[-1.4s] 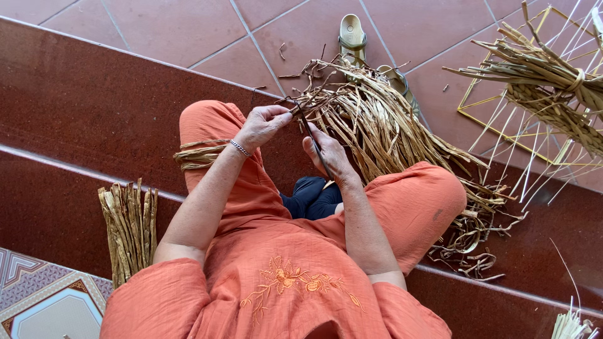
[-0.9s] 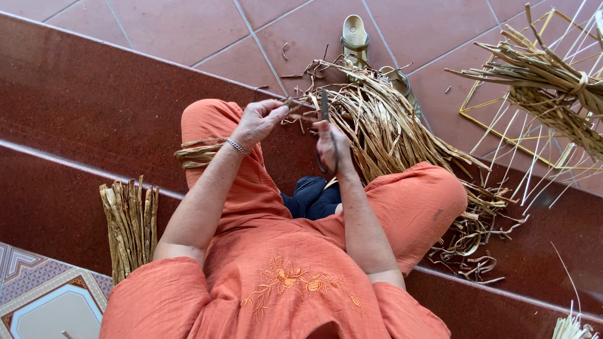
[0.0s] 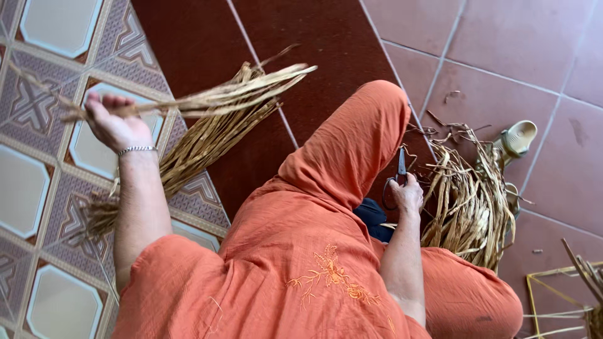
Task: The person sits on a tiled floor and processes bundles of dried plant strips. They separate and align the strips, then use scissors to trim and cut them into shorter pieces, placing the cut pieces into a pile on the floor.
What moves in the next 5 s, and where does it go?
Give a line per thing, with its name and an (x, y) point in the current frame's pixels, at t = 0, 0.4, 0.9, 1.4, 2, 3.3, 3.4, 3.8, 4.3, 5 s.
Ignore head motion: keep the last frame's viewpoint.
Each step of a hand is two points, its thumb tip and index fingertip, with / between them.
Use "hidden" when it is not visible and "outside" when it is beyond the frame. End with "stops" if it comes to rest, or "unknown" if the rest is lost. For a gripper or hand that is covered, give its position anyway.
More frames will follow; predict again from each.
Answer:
black metal scissors: (400, 179) (392, 172) (390, 179) (398, 200) stops
small bunch of dried plant strips: (193, 102) (160, 154) hidden hidden hidden hidden hidden hidden hidden hidden
small bunch of dried plant strips: hidden hidden hidden hidden (434, 214) (510, 260) (499, 260) (468, 252) (463, 224) (468, 190)
left hand: (78, 88)/(89, 86) (79, 165)/(86, 165) (122, 174)/(112, 189) (307, 93)/(304, 99) (432, 187)/(426, 187) (411, 251)/(413, 255) (404, 247)/(401, 252) (410, 238)/(401, 236) (425, 212)/(422, 215) (448, 200)/(444, 199)
right hand: (388, 176)/(405, 170) (386, 184)/(404, 161) (386, 181)/(397, 174) (451, 220)/(456, 222) (430, 225)/(444, 229) (593, 275)/(590, 263) (584, 276)/(580, 263) (509, 254)/(521, 250) (468, 244)/(467, 240) (452, 195)/(453, 188)

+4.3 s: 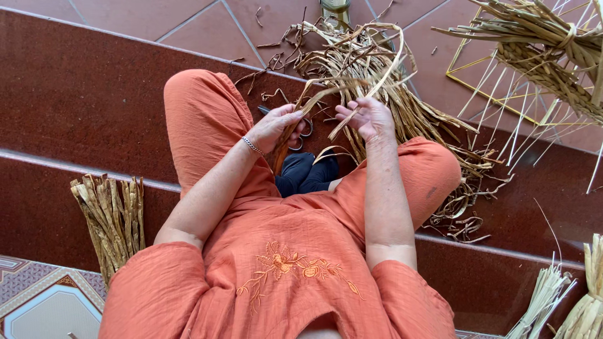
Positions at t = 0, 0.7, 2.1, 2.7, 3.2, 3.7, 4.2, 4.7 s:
small bunch of dried plant strips: (337, 87) (309, 61) (296, 42) (318, 69) (305, 73) (298, 100) (233, 110) (213, 109)
left hand: (304, 111)/(307, 115) (304, 85)/(305, 86) (298, 41)/(296, 36) (317, 84)/(307, 59) (306, 88)/(305, 72) (234, 155)/(236, 136) (116, 168)/(114, 160) (93, 159)/(96, 144)
right hand: (358, 95)/(357, 93) (307, 77)/(303, 72) (294, 103)/(290, 106) (307, 76)/(299, 66) (303, 79)/(286, 81) (320, 59)/(315, 56) (331, 54)/(326, 51) (320, 68)/(321, 64)

